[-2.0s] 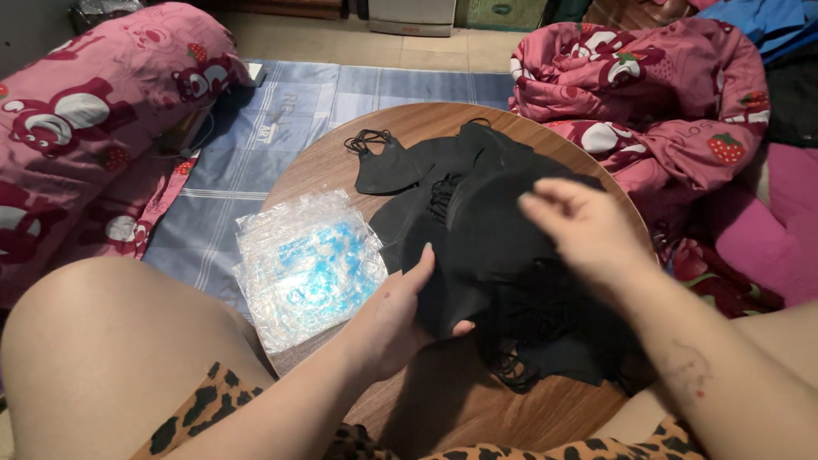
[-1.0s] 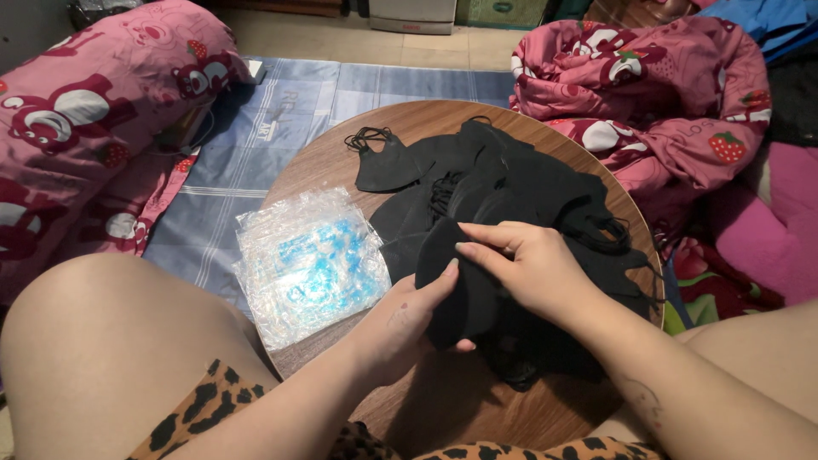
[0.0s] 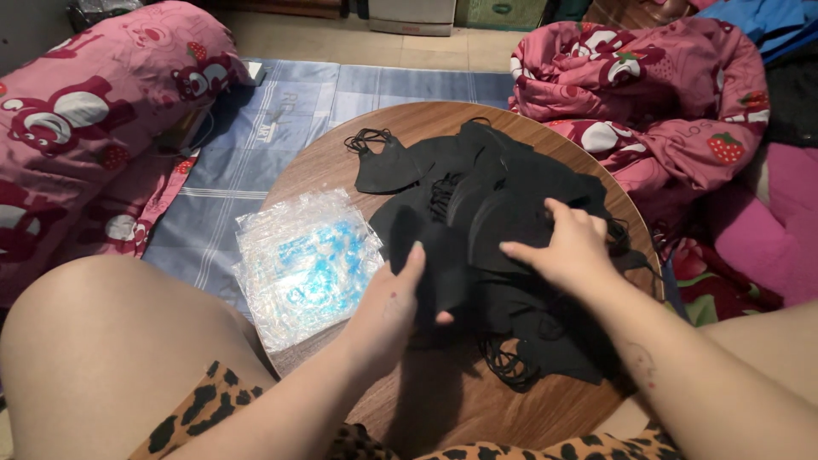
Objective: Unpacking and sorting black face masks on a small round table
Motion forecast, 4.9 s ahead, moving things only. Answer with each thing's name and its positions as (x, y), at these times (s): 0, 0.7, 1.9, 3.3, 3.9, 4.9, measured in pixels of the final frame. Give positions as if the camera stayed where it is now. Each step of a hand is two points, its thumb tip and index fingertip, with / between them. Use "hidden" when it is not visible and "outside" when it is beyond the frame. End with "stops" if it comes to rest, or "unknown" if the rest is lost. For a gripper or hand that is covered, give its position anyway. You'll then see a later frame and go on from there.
stack of black face masks: (432, 266) (447, 277) (452, 282) (426, 268) (456, 280) (459, 286)
black face mask: (511, 233) (534, 202) (460, 272) hidden hidden hidden
left hand: (425, 236)/(440, 262) (439, 253)/(459, 273) (450, 256)/(461, 275) (390, 217)/(421, 256) (450, 248)/(461, 290) (452, 253)/(464, 295)
right hand: (507, 247)/(546, 205) (571, 176)/(582, 160) (463, 252)/(454, 228) (491, 248)/(490, 226) (510, 258)/(534, 210) (531, 223)/(537, 214)

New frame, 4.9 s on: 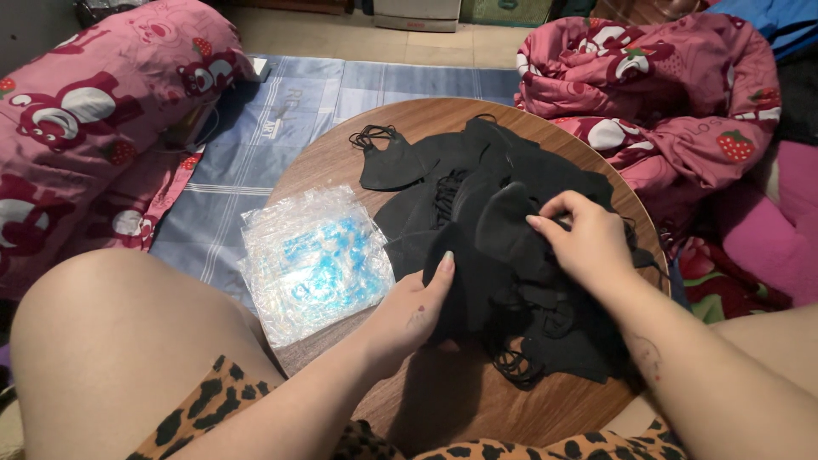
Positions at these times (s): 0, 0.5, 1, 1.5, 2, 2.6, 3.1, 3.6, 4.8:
stack of black face masks: (463, 284) (462, 287) (441, 275) (455, 280) (458, 276) (463, 279) (463, 284) (436, 267) (463, 284)
black face mask: (514, 230) (518, 224) (482, 237) (466, 263) (463, 268) hidden hidden hidden hidden
left hand: (456, 251)/(467, 293) (450, 251)/(472, 300) (432, 227)/(449, 270) (461, 244)/(467, 276) (464, 251)/(470, 279) (465, 280)/(464, 286) (461, 278)/(462, 293) (418, 228)/(432, 264) (454, 254)/(474, 296)
right hand: (536, 221)/(542, 211) (548, 201)/(554, 199) (513, 211)/(520, 194) (470, 243)/(466, 220) (467, 248)/(464, 226) (446, 259)/(447, 205) (448, 263)/(436, 219) (499, 242)/(501, 212) (534, 209)/(548, 205)

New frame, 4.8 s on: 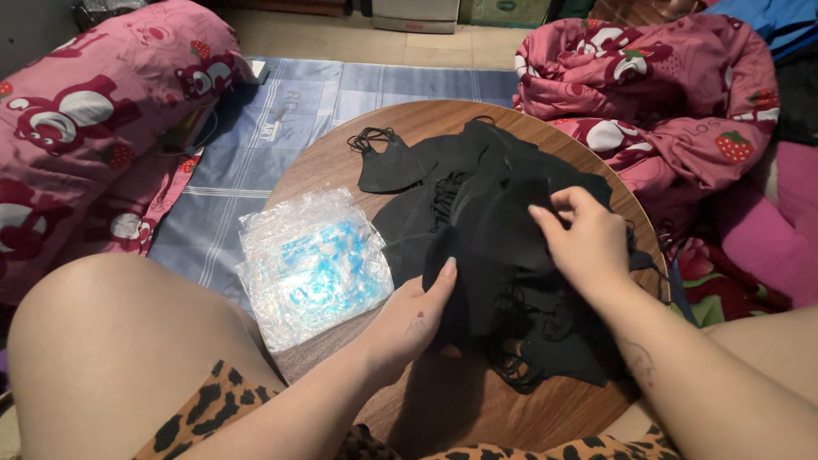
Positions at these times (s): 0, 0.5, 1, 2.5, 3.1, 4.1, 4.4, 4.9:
stack of black face masks: (463, 287) (453, 283) (447, 278) (460, 279) (460, 280) (461, 281) (471, 289) (462, 289)
black face mask: (514, 227) (520, 206) (468, 266) hidden hidden hidden hidden hidden
black face mask: hidden hidden hidden hidden hidden (513, 233) (511, 229) (530, 201)
left hand: (453, 258)/(473, 299) (443, 245)/(469, 294) (453, 233)/(461, 271) (442, 288)/(444, 274) (447, 282)/(444, 277) (451, 247)/(458, 294) (465, 262)/(480, 320) (456, 252)/(477, 302)
right hand: (533, 211)/(548, 207) (549, 180)/(565, 167) (470, 235)/(464, 209) (437, 254)/(453, 212) (435, 258)/(449, 215) (502, 255)/(526, 207) (509, 236)/(530, 212) (577, 173)/(577, 167)

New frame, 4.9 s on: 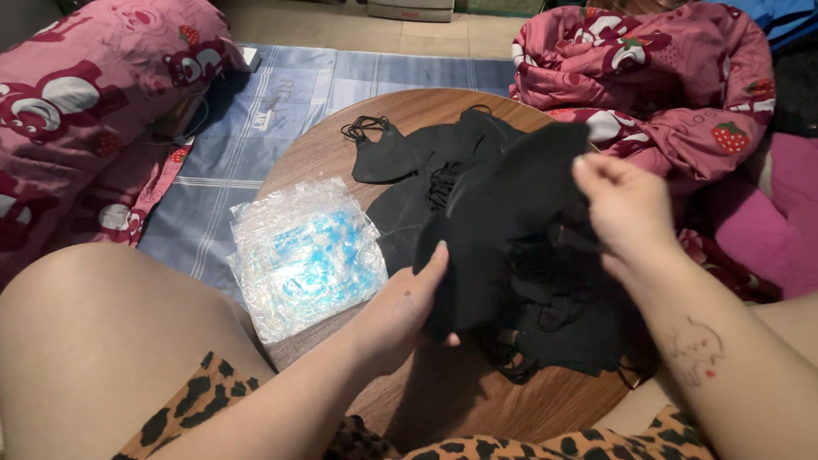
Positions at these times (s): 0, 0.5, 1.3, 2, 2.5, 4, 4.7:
stack of black face masks: (458, 281) (452, 276) (455, 272) (457, 273) (437, 264) (456, 278) (434, 266)
black face mask: (527, 192) (467, 251) (460, 264) hidden hidden hidden hidden
black face mask: hidden hidden hidden hidden (499, 221) (509, 218) (472, 242)
left hand: (451, 243)/(473, 294) (458, 227)/(467, 272) (459, 236)/(467, 274) (461, 274)/(453, 298) (428, 218)/(435, 265) (452, 248)/(445, 288) (443, 218)/(450, 261)
right hand: (575, 164)/(575, 157) (474, 226)/(472, 210) (465, 230)/(463, 215) (439, 252)/(434, 197) (486, 243)/(493, 209) (536, 218)/(547, 204) (479, 226)/(483, 199)

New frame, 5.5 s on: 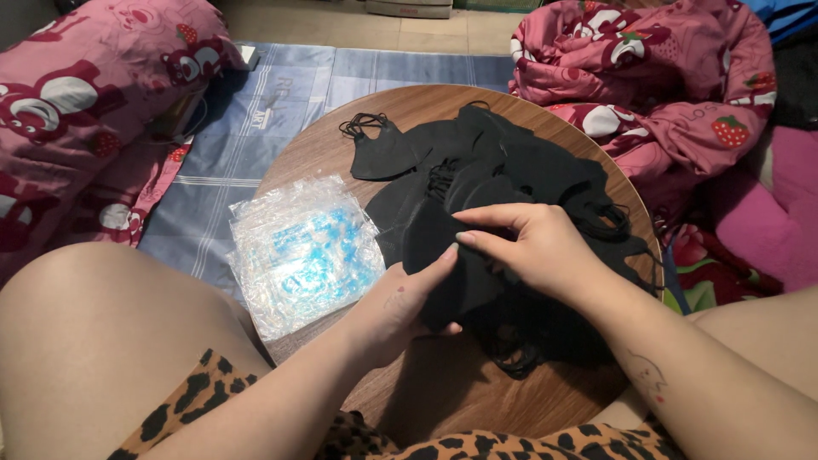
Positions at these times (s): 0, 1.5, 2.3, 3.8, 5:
black face mask: hidden (501, 216) (498, 221) (453, 253) hidden
left hand: (466, 242)/(458, 266) (440, 220)/(448, 262) (468, 248)/(466, 290) (463, 237)/(466, 255) (472, 264)/(467, 299)
right hand: (467, 236)/(458, 213) (511, 185)/(506, 202) (499, 240)/(520, 206) (464, 236)/(458, 206) (434, 266)/(418, 233)

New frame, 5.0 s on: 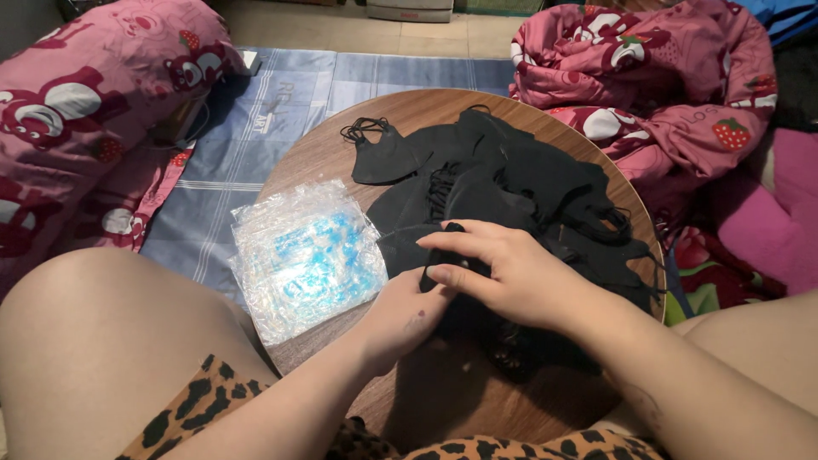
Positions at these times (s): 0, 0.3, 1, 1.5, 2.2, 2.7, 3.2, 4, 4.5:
stack of black face masks: (458, 275) (457, 273) (469, 285) (467, 287) (469, 289) (468, 289) (446, 270) (452, 269) (455, 267)
black face mask: hidden hidden (488, 218) (488, 218) (491, 220) (490, 214) (493, 184) (459, 259) (461, 260)
left hand: (474, 267)/(468, 302) (454, 240)/(461, 283) (477, 246)/(474, 295) (466, 253)/(485, 306) (476, 255)/(466, 297) (478, 253)/(464, 295) (442, 221)/(450, 264) (468, 236)/(461, 264) (471, 246)/(462, 269)
right hand: (435, 269)/(419, 236) (454, 256)/(453, 190) (487, 238)/(510, 204) (482, 244)/(506, 206) (490, 247)/(514, 204) (512, 203)/(520, 193) (523, 172)/(535, 155) (468, 237)/(460, 220) (465, 231)/(460, 213)

